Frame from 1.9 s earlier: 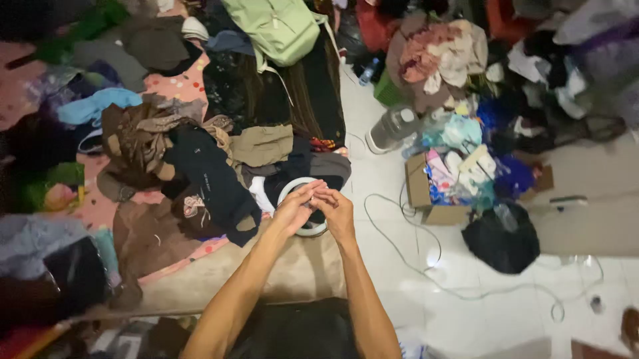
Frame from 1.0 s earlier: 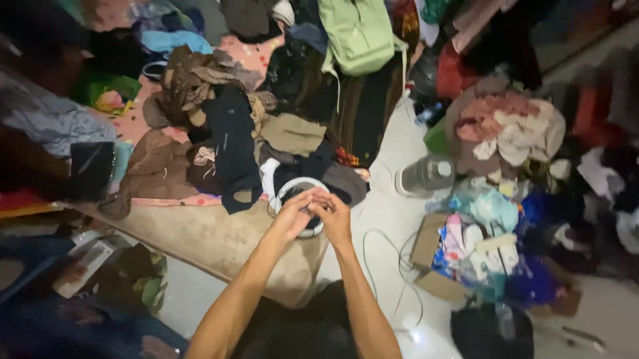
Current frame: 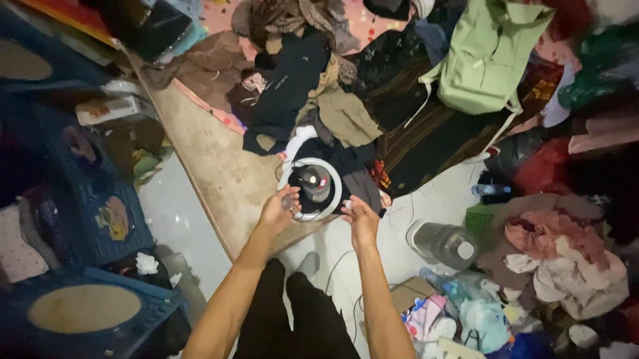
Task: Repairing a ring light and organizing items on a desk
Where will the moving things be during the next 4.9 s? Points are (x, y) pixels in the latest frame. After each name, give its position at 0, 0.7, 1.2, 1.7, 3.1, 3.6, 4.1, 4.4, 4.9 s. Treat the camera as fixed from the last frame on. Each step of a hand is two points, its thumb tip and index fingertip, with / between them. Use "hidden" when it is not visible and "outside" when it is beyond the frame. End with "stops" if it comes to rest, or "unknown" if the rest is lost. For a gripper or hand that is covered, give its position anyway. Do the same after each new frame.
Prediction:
thin black cable: (285, 170) (285, 170) (285, 170) (285, 170) (292, 163) (301, 170) (296, 159) (292, 163) hidden
left hand: (289, 185)/(298, 188) (296, 183)/(302, 188) (314, 188)/(309, 182) (308, 175)/(310, 165) (313, 176)/(317, 175) (307, 168)/(310, 166) (299, 153)/(298, 149) (302, 154)/(302, 151) (318, 174)/(324, 171)
right hand: (352, 203)/(351, 198) (340, 197)/(339, 193) (335, 191)/(336, 186) (332, 187)/(334, 184) (340, 184)/(341, 181) (327, 180)/(330, 177) (330, 182)/(333, 180) (328, 185)/(331, 183) (329, 187)/(333, 185)

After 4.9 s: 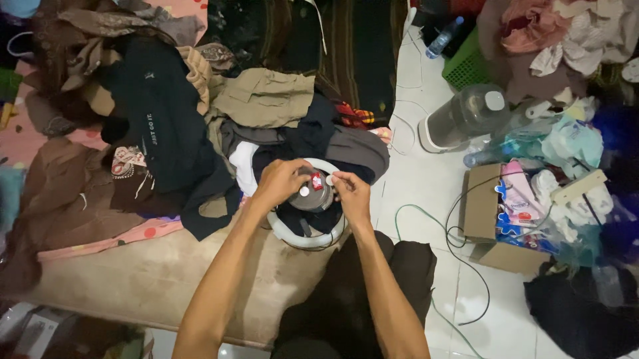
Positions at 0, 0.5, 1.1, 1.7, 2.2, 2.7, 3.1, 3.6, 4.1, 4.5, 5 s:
small stack of silver coins: hidden hidden hidden hidden hidden (277, 184) (287, 189) (287, 192) stops
silver coin: (330, 181) (328, 180) (313, 182) hidden hidden hidden hidden hidden hidden hidden hidden
silver coin: (304, 190) (304, 190) (304, 190) (304, 190) (304, 190) (292, 193) (302, 182) (315, 181) hidden hidden hidden
left hand: (308, 179)/(311, 170) (311, 194)/(304, 181) (297, 185)/(290, 179) (297, 186)/(294, 183) (295, 186)/(293, 184) (278, 166)/(292, 165) (294, 178)/(308, 170) (295, 184)/(303, 170) (296, 185)/(300, 183) (291, 180)/(297, 178) (290, 180)/(296, 179)
right hand: (333, 179)/(334, 173) (332, 180)/(334, 174) (317, 182)/(317, 178) (312, 190)/(314, 186) (307, 191)/(309, 189) (313, 185)/(314, 184) (308, 188)/(310, 179) (313, 186)/(315, 183) (314, 191)/(317, 192) stops

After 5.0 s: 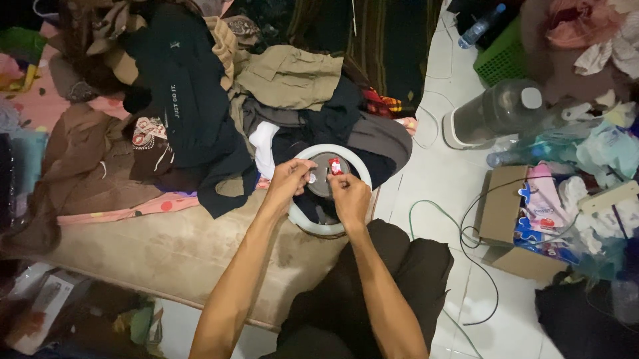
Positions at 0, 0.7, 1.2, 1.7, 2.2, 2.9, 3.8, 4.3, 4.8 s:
small stack of silver coins: (310, 177) (307, 175) (304, 174) (301, 174) (311, 174) (321, 172) (347, 170) (345, 176) (341, 178)
left hand: (309, 165)/(316, 165) (303, 158)/(312, 159) (295, 149)/(321, 152) (300, 151)/(321, 154) (309, 167)/(321, 157) (316, 171)/(319, 170) (322, 169)/(320, 172) (325, 167)/(323, 172) (321, 169)/(318, 170)
right hand: (331, 177)/(334, 180) (327, 174)/(331, 175) (309, 178)/(315, 170) (308, 180)/(317, 176) (311, 179)/(319, 170) (318, 179)/(328, 170) (343, 175)/(354, 168) (334, 179)/(343, 171) (330, 180)/(338, 171)

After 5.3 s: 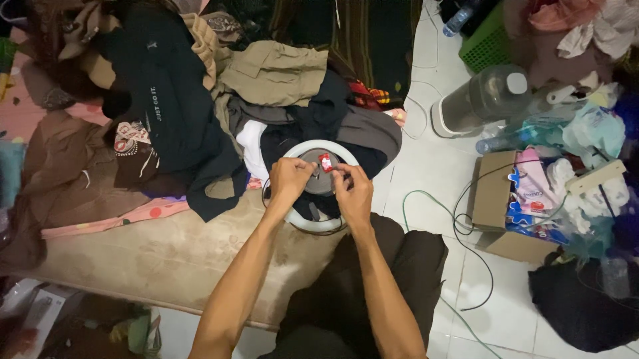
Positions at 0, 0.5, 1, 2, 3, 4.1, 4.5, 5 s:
small stack of silver coins: hidden hidden hidden hidden hidden (323, 167) (330, 165) (339, 169)
left hand: (313, 163)/(311, 166) (317, 163)/(313, 169) (316, 167)/(315, 170) (297, 144)/(316, 137) (313, 169)/(308, 167) (323, 177)/(322, 162) (334, 173)/(335, 157) (336, 168)/(337, 157)
right hand: (334, 173)/(336, 167) (336, 173)/(336, 168) (334, 174)/(333, 169) (310, 176)/(317, 164) (333, 172)/(335, 167) (330, 170)/(326, 162) (336, 170)/(335, 156) (335, 175)/(341, 159)

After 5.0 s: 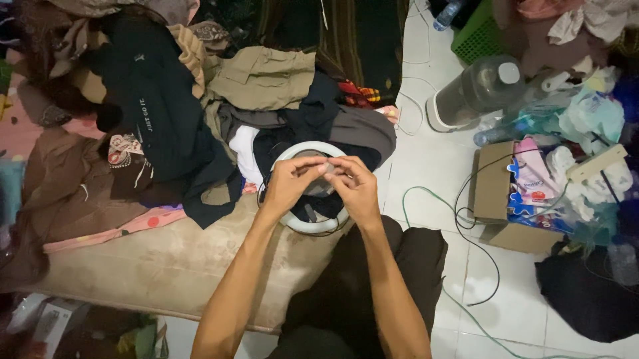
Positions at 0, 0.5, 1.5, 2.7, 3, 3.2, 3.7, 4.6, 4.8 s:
small stack of silver coins: (329, 169) (333, 169) (337, 167) (336, 167) (331, 174) (338, 167) (344, 163) (338, 162) (336, 163)
left hand: (325, 168)/(326, 157) (326, 166)/(331, 159) (332, 166)/(327, 169) (330, 160)/(335, 161) (320, 154)/(323, 156) (322, 158)/(326, 156) (336, 175)/(331, 155) (330, 166)/(333, 162) (326, 163)/(327, 163)
right hand: (324, 176)/(329, 159) (328, 174)/(332, 158) (336, 168)/(331, 160) (336, 168)/(334, 158) (334, 178)/(331, 167) (343, 170)/(337, 161) (350, 163)/(346, 156) (340, 161)/(342, 155) (336, 164)/(338, 156)

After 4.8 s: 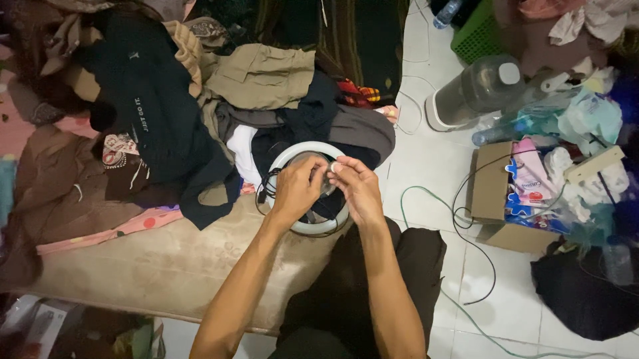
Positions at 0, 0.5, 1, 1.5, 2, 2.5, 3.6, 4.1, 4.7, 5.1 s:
small stack of silver coins: (335, 167) (327, 180) (329, 180) (330, 176) (326, 175) (321, 176) (318, 177) (318, 177) (317, 176) (330, 178)
left hand: (326, 167)/(326, 167) (315, 162)/(315, 163) (291, 153)/(294, 150) (289, 171)/(295, 173) (280, 177)/(283, 176) (290, 169)/(290, 169) (318, 185)/(319, 172) (320, 186)/(321, 173) (320, 183)/(320, 169) (305, 179)/(306, 167)
right hand: (336, 167)/(338, 159) (328, 183)/(329, 172) (330, 182)/(329, 172) (330, 177)/(331, 169) (326, 176)/(328, 169) (321, 176)/(322, 169) (321, 176)/(319, 170) (320, 177)/(320, 172) (324, 175)/(320, 171) (332, 172)/(327, 169)

